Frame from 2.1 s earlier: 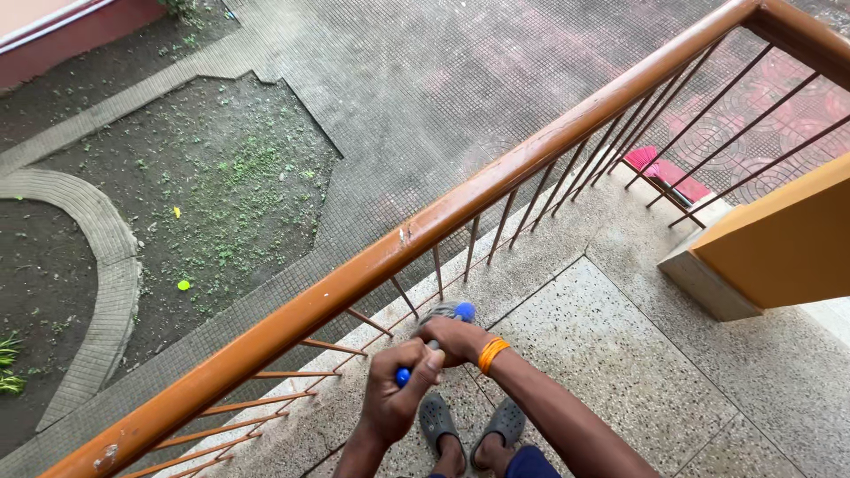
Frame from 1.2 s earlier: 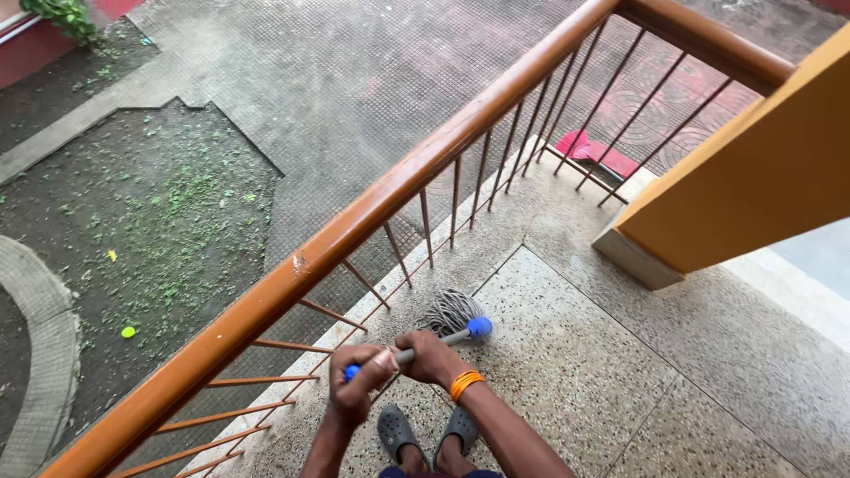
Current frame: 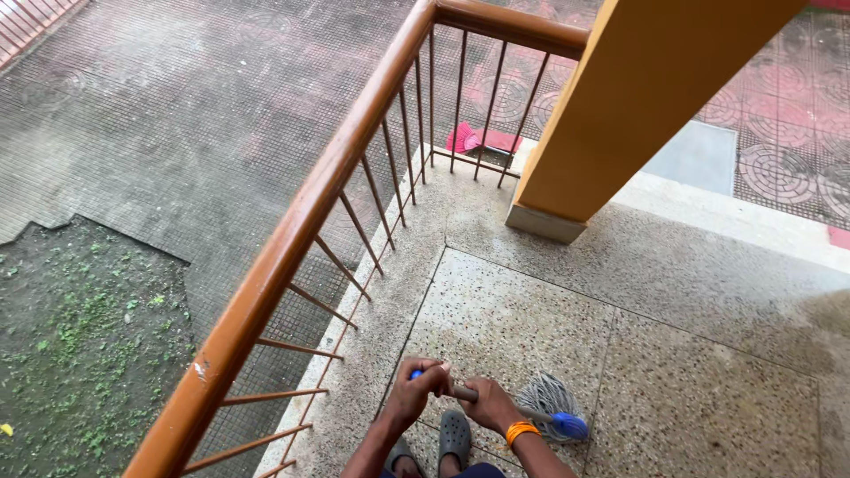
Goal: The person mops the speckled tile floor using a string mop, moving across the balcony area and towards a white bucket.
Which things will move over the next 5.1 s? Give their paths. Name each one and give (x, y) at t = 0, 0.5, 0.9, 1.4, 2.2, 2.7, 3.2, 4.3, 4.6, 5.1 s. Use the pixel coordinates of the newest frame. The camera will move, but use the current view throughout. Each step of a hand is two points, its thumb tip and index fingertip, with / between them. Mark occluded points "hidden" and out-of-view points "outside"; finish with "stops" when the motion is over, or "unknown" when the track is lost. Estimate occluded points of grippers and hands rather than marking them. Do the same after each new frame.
string mop with grey and blue handle: (505, 405) (428, 387) (344, 391) (240, 392) (268, 396) (197, 378) (313, 337) (464, 307) (470, 316) (519, 356)
left hand: (442, 369)/(442, 385) (298, 342)/(300, 373) (221, 391)/(219, 423) (265, 365)/(242, 402) (184, 387)/(192, 420) (123, 343)/(155, 369) (167, 371)/(203, 390) (393, 251)/(397, 279) (432, 279)/(431, 305) (525, 389)/(499, 375)
right hand: (462, 397)/(469, 399) (364, 375)/(382, 389) (302, 412)/(308, 418) (226, 387)/(243, 403) (255, 412)/(257, 412) (191, 377)/(198, 364) (266, 363)/(283, 364) (418, 302)/(426, 310) (440, 318)/(449, 322) (487, 349)/(501, 347)

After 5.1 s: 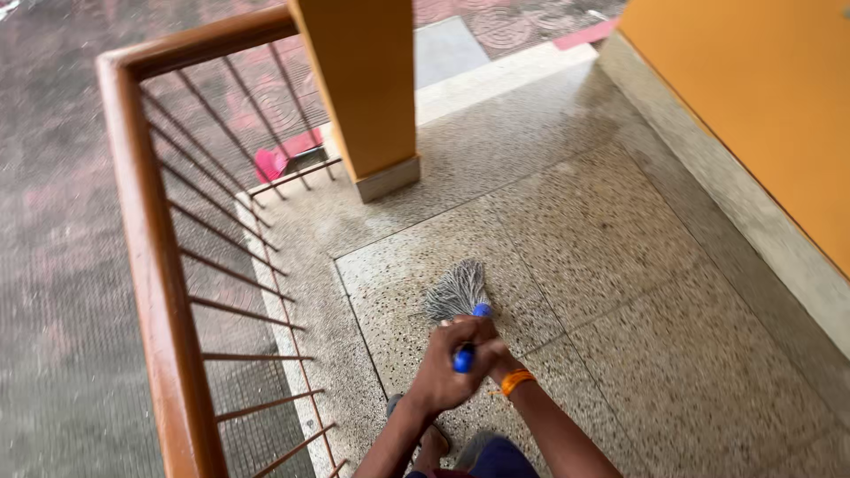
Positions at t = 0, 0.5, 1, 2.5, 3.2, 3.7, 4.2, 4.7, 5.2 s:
string mop with grey and blue handle: (473, 325) (654, 376) outside outside (469, 455) (440, 436) (474, 435) (490, 419) (487, 457)
left hand: (501, 348)/(477, 359) (550, 398)/(533, 379) outside outside outside/(468, 476) (431, 454)/(433, 437) (486, 477)/(468, 448) (503, 458)/(490, 440) (485, 475)/(482, 471)
right hand: (450, 342)/(456, 328) (749, 360)/(704, 382) outside outside outside outside outside (506, 460)/(461, 448) outside

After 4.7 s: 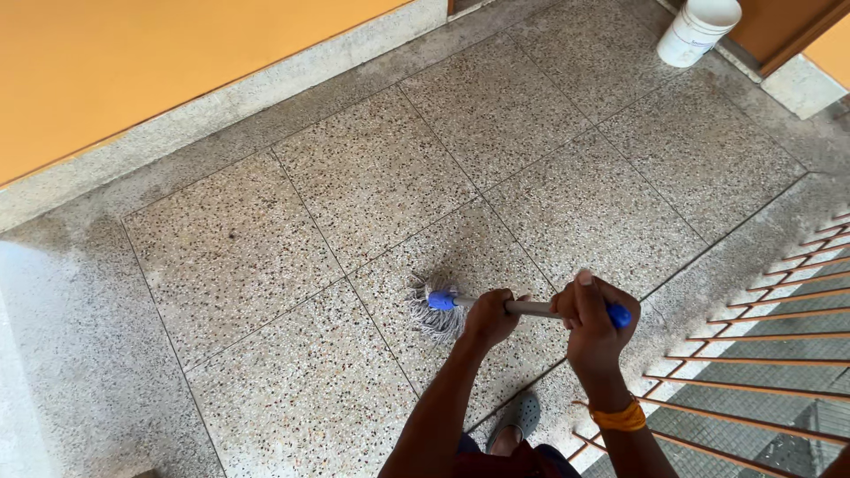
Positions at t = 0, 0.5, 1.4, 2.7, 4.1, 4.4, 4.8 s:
string mop with grey and blue handle: (515, 307) (537, 311) (518, 319) (572, 281) (560, 235) (543, 226) (517, 249)
left hand: (526, 301)/(512, 315) (536, 319)/(532, 323) (518, 331)/(511, 337) (566, 296)/(557, 295) (576, 248)/(554, 258) (544, 251)/(537, 257) (521, 271)/(516, 277)
right hand: (586, 273)/(583, 317) (642, 264)/(639, 308) (625, 250)/(613, 290) (703, 231)/(692, 267) (628, 217)/(622, 251) (616, 184)/(616, 194) (628, 191)/(616, 224)

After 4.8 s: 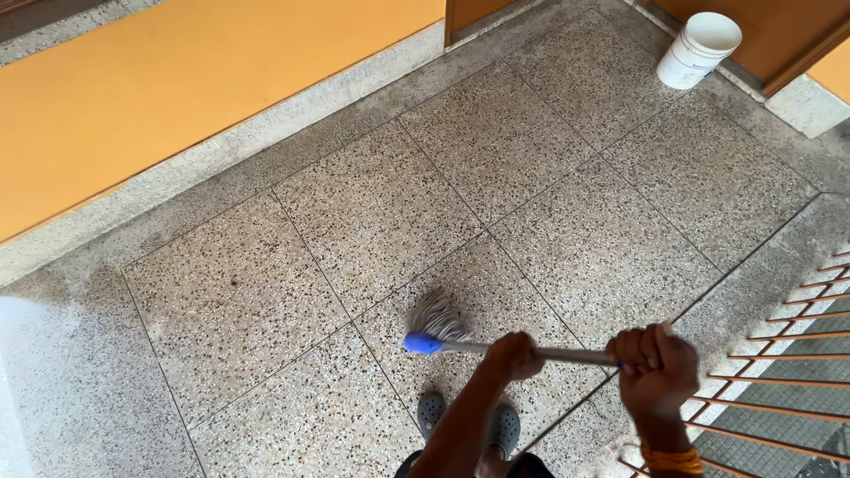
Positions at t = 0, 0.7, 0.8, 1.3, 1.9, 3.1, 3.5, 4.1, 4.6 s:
string mop with grey and blue handle: (534, 353) (450, 378) (446, 370) (461, 327) (484, 334) (447, 319) (435, 299) (444, 303) (458, 295)
left hand: (537, 360)/(531, 364) (459, 381)/(454, 383) (461, 371)/(454, 376) (500, 319)/(479, 335) (504, 338)/(496, 344) (462, 326)/(458, 332) (470, 299)/(454, 310) (462, 311)/(459, 308) (466, 307)/(464, 301)
right hand: (672, 323)/(659, 362) (539, 319)/(545, 361) (539, 312)/(544, 357) (525, 338)/(522, 382) (577, 323)/(569, 360) (538, 259)/(542, 303) (446, 316)/(446, 341) (469, 291)/(485, 323) (507, 256)/(528, 282)

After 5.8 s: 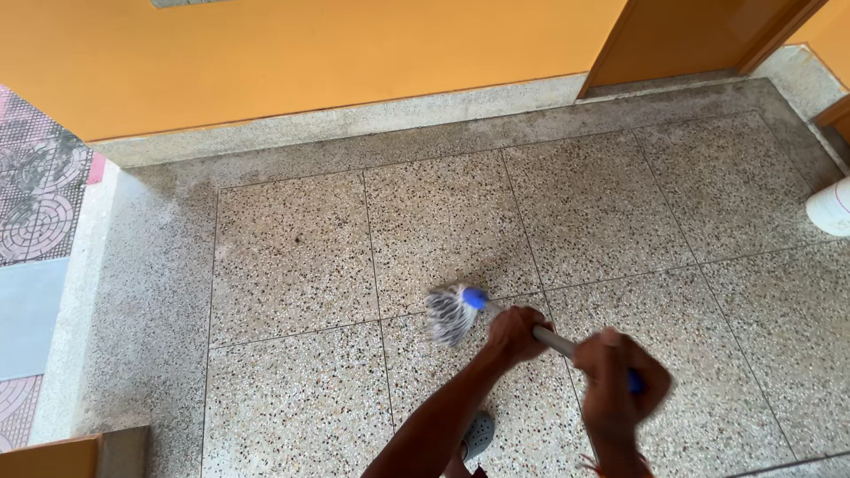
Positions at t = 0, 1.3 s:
left hand: (551, 332)/(543, 338) (526, 342)/(525, 339)
right hand: (613, 336)/(591, 372) (642, 310)/(634, 343)

